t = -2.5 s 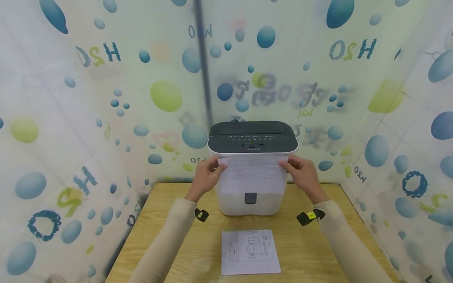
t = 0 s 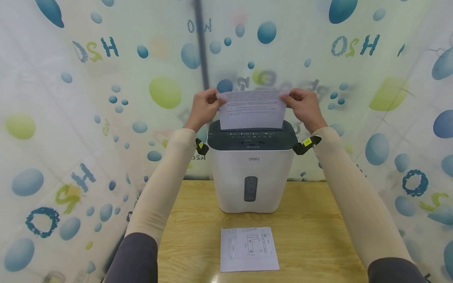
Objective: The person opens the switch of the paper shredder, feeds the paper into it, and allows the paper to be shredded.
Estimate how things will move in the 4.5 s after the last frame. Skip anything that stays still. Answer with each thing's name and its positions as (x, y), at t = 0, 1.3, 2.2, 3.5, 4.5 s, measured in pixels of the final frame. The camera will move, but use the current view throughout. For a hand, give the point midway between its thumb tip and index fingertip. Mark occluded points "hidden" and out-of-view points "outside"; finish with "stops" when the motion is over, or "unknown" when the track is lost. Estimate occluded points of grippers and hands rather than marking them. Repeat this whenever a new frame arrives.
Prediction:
white paper sheet with printed text: (252, 109) (251, 115) (251, 121) hidden hidden
left hand: (220, 101) (224, 107) (224, 117) (229, 105) (203, 133)
right hand: (277, 97) (274, 106) (273, 114) (264, 114) (292, 141)

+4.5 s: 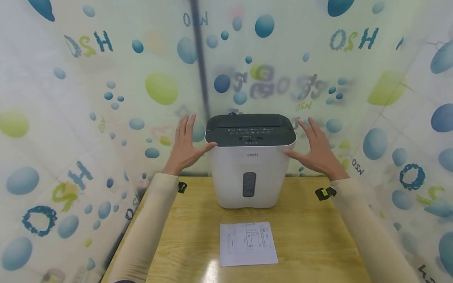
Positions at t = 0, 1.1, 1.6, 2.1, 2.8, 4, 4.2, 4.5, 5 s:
white paper sheet with a diagram: (248, 244) (248, 244) (248, 244) (248, 244) (247, 245) (245, 239) (246, 238) (247, 235) (247, 227)
left hand: (201, 129) (207, 185) (215, 209) (227, 233) (234, 255) (228, 239) (227, 238) (225, 235) (224, 224)
right hand: (290, 137) (281, 186) (272, 207) (260, 230) (253, 250) (260, 243) (262, 239) (264, 235) (265, 222)

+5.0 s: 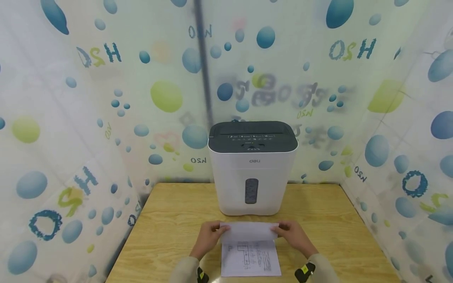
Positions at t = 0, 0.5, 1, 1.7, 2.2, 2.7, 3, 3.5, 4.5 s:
white paper sheet with a diagram: (250, 233) (250, 227) (250, 209) (253, 179) (253, 161) (254, 142) (253, 135) (252, 118) (252, 114)
left hand: (226, 230) (227, 215) (227, 198) (224, 171) (227, 150) (223, 134) (222, 123) (215, 112) (225, 106)
right hand: (268, 228) (270, 216) (273, 199) (279, 170) (282, 150) (281, 130) (280, 121) (280, 106) (275, 100)

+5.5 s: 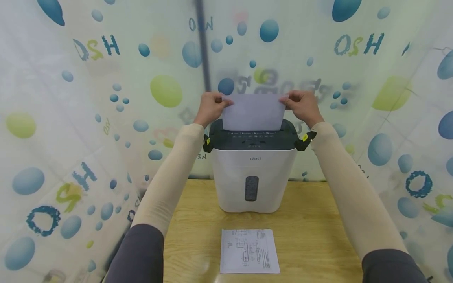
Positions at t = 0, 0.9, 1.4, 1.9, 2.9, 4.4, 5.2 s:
white paper sheet with a diagram: (253, 112) (253, 118) (253, 121) (253, 125) hidden hidden hidden
left hand: (226, 104) (226, 114) (223, 120) (230, 122) (224, 114) (206, 180) (217, 214)
right hand: (277, 100) (277, 109) (276, 116) (274, 121) (273, 119) (292, 177) (277, 210)

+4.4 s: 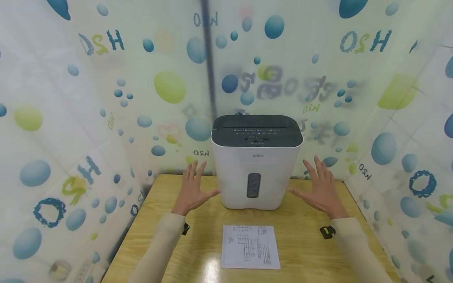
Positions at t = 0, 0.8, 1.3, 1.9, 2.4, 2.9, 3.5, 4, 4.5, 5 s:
white paper sheet with a diagram and notes: (250, 246) (250, 246) (250, 246) (250, 246) (250, 246) (249, 247) (252, 249) (254, 243) (254, 234) (255, 219)
left hand: (209, 176) (219, 210) (230, 232) (235, 247) (234, 248) (235, 248) (232, 239) (227, 230) (226, 222) (226, 206)
right hand: (294, 175) (279, 207) (263, 229) (256, 244) (255, 246) (257, 240) (262, 233) (267, 226) (272, 218) (274, 203)

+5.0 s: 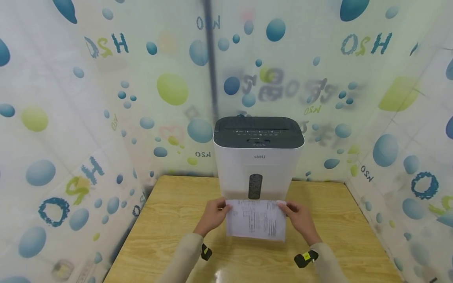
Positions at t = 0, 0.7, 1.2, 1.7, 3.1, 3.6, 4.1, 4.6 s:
white paper sheet with a diagram and notes: (256, 219) (256, 191) (258, 174) (259, 154) (259, 110) stops
left hand: (228, 207) (227, 180) (225, 164) (225, 144) (225, 100) (225, 97) (227, 100) (228, 100)
right hand: (275, 204) (279, 177) (282, 160) (286, 140) (284, 95) (280, 92) (280, 95) (280, 98)

